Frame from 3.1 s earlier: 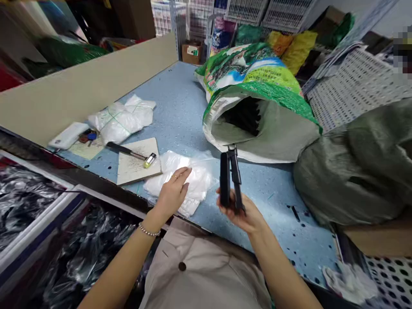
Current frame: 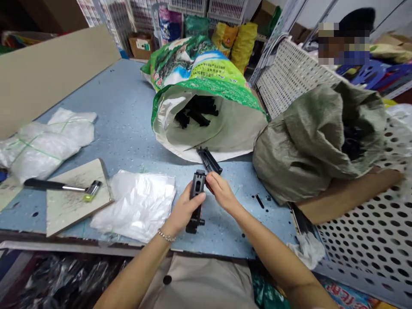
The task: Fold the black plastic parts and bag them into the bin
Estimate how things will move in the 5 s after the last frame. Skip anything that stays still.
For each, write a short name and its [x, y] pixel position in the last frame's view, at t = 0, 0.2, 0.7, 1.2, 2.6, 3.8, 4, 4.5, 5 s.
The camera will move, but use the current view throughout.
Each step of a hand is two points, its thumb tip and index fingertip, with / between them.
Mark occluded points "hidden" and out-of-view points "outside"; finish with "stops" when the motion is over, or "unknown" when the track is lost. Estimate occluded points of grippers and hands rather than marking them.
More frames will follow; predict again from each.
black plastic folding part: [196, 202] [188, 204] [188, 218] [187, 202] [203, 222] stops
black plastic folding part: [210, 160] [210, 160] [210, 160] [210, 160] hidden [183, 215] [178, 211] [178, 211] [176, 199]
left hand: [205, 196]/[203, 188] [195, 190]/[199, 194] [193, 196]/[195, 202] [195, 221]/[181, 191] unknown
right hand: [210, 180]/[205, 188] [196, 218]/[196, 217] [191, 233]/[196, 235] [192, 233]/[196, 242] [205, 182]/[205, 182] [194, 190]/[200, 202] [191, 190]/[195, 196] [190, 193]/[194, 193] [183, 228]/[191, 225]

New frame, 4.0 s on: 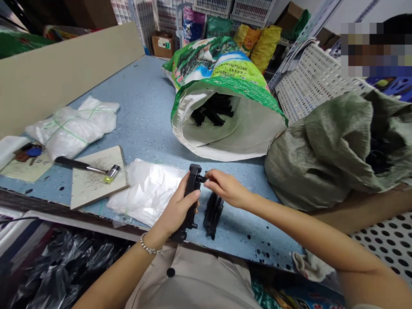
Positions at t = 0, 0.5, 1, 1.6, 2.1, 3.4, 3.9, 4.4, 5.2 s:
black plastic folding part: [213, 214] [213, 214] [213, 214] [213, 214] [213, 214] [213, 214] [213, 214] [213, 214] [238, 226]
black plastic folding part: [191, 199] [192, 199] [189, 189] [212, 209] [224, 212] stops
black plastic folding part: hidden hidden hidden hidden [216, 130] [184, 195] [208, 211] stops
black plastic folding part: hidden hidden hidden hidden [202, 125] [202, 146] [202, 150] [199, 187] [188, 205]
left hand: [200, 191]/[194, 174] [199, 190]/[195, 177] [193, 177]/[194, 173] [203, 203]/[205, 187] [203, 201]/[206, 187] [190, 193]/[183, 179] [194, 187]/[187, 172] [205, 193]/[192, 167] [191, 196]/[191, 187]
right hand: [204, 182]/[206, 189] [203, 185]/[205, 185] [192, 217]/[199, 217] [205, 113]/[210, 110] [207, 129]/[211, 133] [197, 194]/[197, 202] [210, 159]/[205, 155] [208, 168]/[209, 178] [234, 203]/[236, 204]

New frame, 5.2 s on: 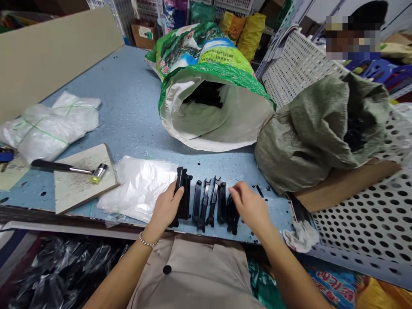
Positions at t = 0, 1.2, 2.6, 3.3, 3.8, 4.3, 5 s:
black plastic folding part: [232, 211] [236, 198] stops
black plastic folding part: [218, 202] [218, 202] [216, 195] [193, 220] stops
black plastic folding part: [201, 204] [201, 204] [207, 191] [204, 193] stops
black plastic folding part: [183, 196] [192, 185] [196, 197] [163, 196] stops
black plastic folding part: hidden [204, 119] [187, 198] [180, 183] [158, 175] [164, 185] [157, 191]
small clear plastic bag: hidden hidden hidden [148, 185] [140, 187] stops
left hand: [185, 187]/[185, 179] [186, 165]/[184, 158] unknown
right hand: [227, 190]/[230, 191] [208, 126]/[209, 134] [214, 202]/[215, 184] [183, 198]/[178, 194] [166, 187]/[161, 186] [172, 190]/[160, 198] [166, 191]/[154, 206]

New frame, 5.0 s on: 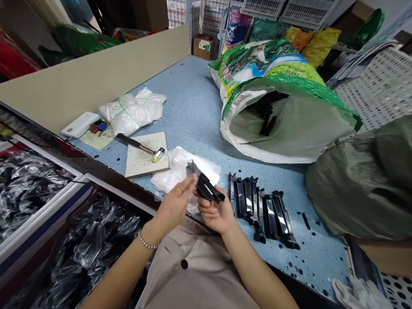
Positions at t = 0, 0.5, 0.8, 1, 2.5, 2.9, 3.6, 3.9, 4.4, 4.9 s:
black plastic folding part: [252, 201] [252, 201] [252, 201] [252, 201] [252, 201] [252, 201] [237, 203] [234, 189] [203, 163] [202, 163]
black plastic folding part: [237, 196] [237, 196] [233, 197] [234, 197] [203, 189] [199, 175] hidden hidden hidden hidden
black plastic folding part: [205, 184] [160, 204] [62, 277] hidden hidden hidden hidden hidden hidden hidden
small clear plastic bag: [193, 176] [163, 193] [68, 274] hidden hidden hidden hidden hidden hidden hidden
small clear plastic bag: hidden [192, 178] [192, 178] [192, 178] [194, 177] [199, 172] hidden hidden hidden hidden
left hand: [183, 197]/[199, 180] [158, 228]/[165, 212] [73, 274]/[77, 282] [95, 259]/[94, 271] [180, 176]/[189, 164] [196, 216]/[212, 199] unknown
right hand: [212, 187]/[199, 196] [170, 244]/[162, 214] [233, 197]/[235, 195] [239, 202]/[243, 191] [208, 193]/[205, 196] [202, 193]/[204, 180] [249, 189]/[236, 187] [247, 194]/[240, 186] [208, 178]/[205, 178] [205, 178]/[205, 178]

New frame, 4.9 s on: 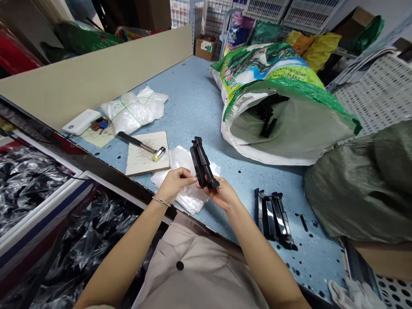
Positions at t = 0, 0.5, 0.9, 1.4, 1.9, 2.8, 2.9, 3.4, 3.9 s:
black plastic folding part: [265, 215] [265, 215] [265, 215] [265, 215] [265, 215] [252, 214] [246, 213] [239, 187] [216, 169]
black plastic folding part: [203, 163] [207, 167] [217, 181] [213, 191] [205, 184] hidden hidden hidden hidden
left hand: [197, 180]/[190, 179] [193, 179]/[187, 180] [182, 178]/[189, 170] [185, 180]/[191, 164] [189, 194]/[203, 175] [125, 227]/[119, 233] [164, 199]/[159, 206] [198, 172]/[193, 175] [178, 175]/[186, 175]
right hand: [206, 179]/[205, 179] [207, 180]/[207, 180] [217, 196]/[208, 198] [216, 202]/[214, 207] [207, 194]/[200, 199] [259, 224]/[260, 216] [255, 221]/[254, 213] [237, 198]/[232, 198] [216, 180]/[214, 180]

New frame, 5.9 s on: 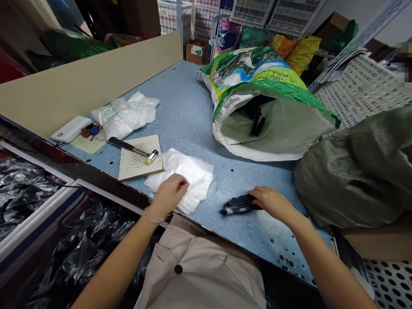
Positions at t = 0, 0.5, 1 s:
black plastic folding part: [241, 205] [228, 173] [206, 162]
left hand: [185, 187]/[184, 189] [190, 170]/[186, 176] [179, 174]/[181, 175]
right hand: [256, 200]/[249, 197] [228, 186]/[220, 187] [207, 175]/[204, 177]

